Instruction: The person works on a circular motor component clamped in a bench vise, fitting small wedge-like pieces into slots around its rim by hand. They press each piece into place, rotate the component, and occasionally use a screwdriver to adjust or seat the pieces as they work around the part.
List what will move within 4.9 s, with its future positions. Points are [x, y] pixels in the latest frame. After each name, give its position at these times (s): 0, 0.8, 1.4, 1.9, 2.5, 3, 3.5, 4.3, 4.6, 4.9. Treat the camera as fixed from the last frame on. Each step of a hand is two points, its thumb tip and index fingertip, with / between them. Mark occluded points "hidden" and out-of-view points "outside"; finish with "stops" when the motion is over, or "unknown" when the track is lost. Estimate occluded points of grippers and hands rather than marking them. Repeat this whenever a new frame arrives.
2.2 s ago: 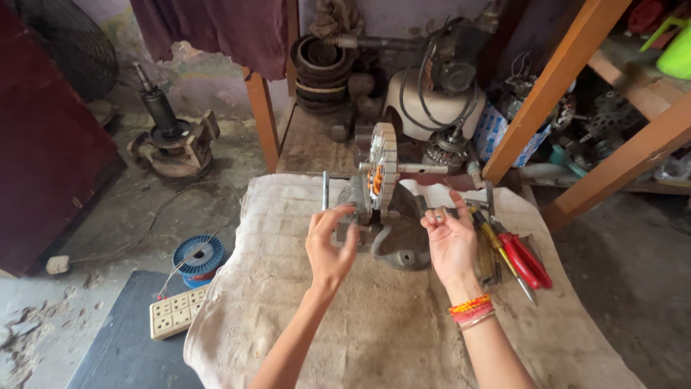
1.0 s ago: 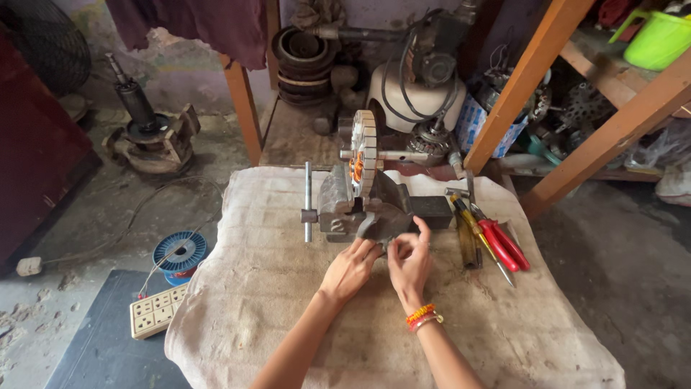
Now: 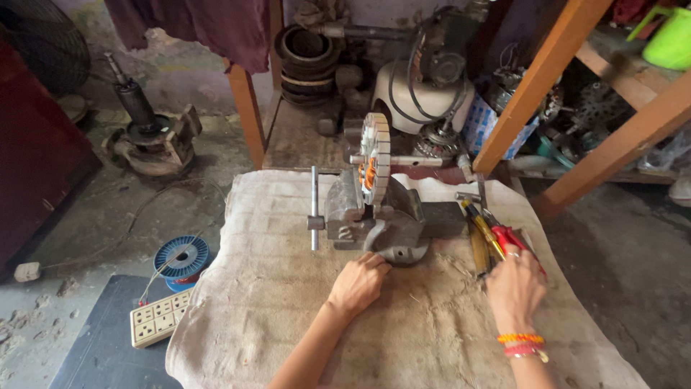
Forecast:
yellow-handled screwdriver: [492, 240] [499, 241] [512, 167] [496, 147] [458, 106] [463, 113] [460, 115] [453, 116] [456, 114] [508, 143]
left hand: [377, 276]/[386, 267] [381, 276]/[391, 266] [382, 274]/[391, 265] [382, 275]/[391, 265] [380, 275]/[391, 264] [384, 265]/[378, 237] [375, 153]/[359, 113] [367, 156]/[360, 157] [362, 156]/[362, 155] [359, 158]/[360, 155]
right hand: [493, 274]/[505, 254] [518, 269]/[519, 272] [454, 164]/[446, 162] [427, 156]/[424, 152] [421, 136]/[412, 140] [425, 133]/[410, 141] [422, 133]/[407, 137] [414, 138]/[407, 142] [421, 134]/[407, 139] [443, 138]/[430, 140]

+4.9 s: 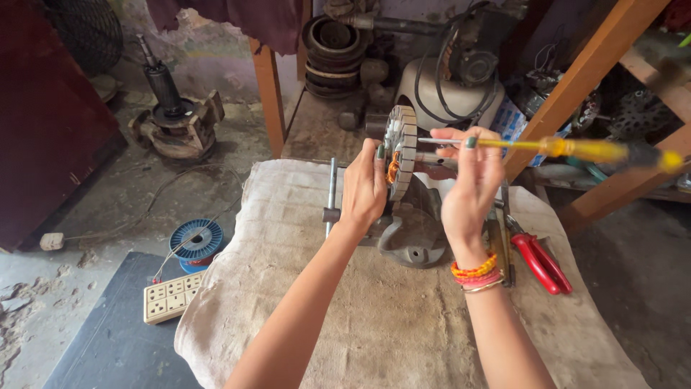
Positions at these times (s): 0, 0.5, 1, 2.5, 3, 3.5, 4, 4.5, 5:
yellow-handled screwdriver: [543, 146] [460, 73] [427, 76] [502, 87] [449, 86] [440, 83] [435, 86] [434, 89] [435, 95]
right hand: [471, 138]/[456, 138] [419, 125]/[417, 125] [407, 132]/[405, 128] [432, 121]/[425, 118] [416, 132]/[411, 129] [414, 134]/[408, 129] [414, 133]/[408, 130] [412, 135]/[405, 133] [411, 138]/[403, 134]

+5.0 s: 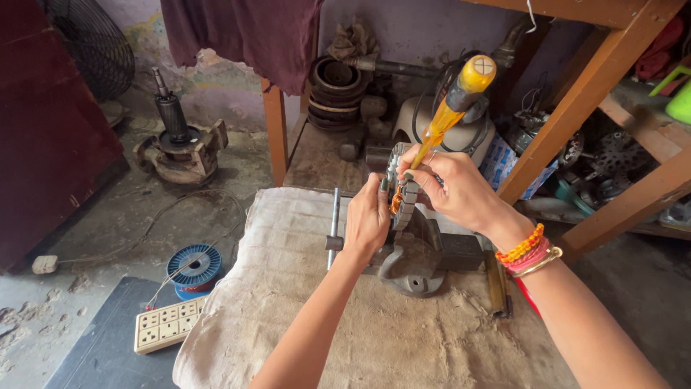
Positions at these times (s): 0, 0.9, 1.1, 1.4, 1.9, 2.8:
yellow-handled screwdriver: [435, 134] [425, 131] [511, 111] [528, 182] [482, 295] hidden
left hand: [383, 186]/[382, 187] [394, 189]/[391, 185] [394, 189]/[389, 187] [395, 187]/[389, 186] [385, 182]/[384, 185] [378, 153]/[378, 134]
right hand: [411, 171]/[404, 167] [403, 170]/[398, 166] [437, 155]/[426, 154] [524, 233]/[520, 228] [470, 244]/[469, 222] [420, 178]/[407, 181]

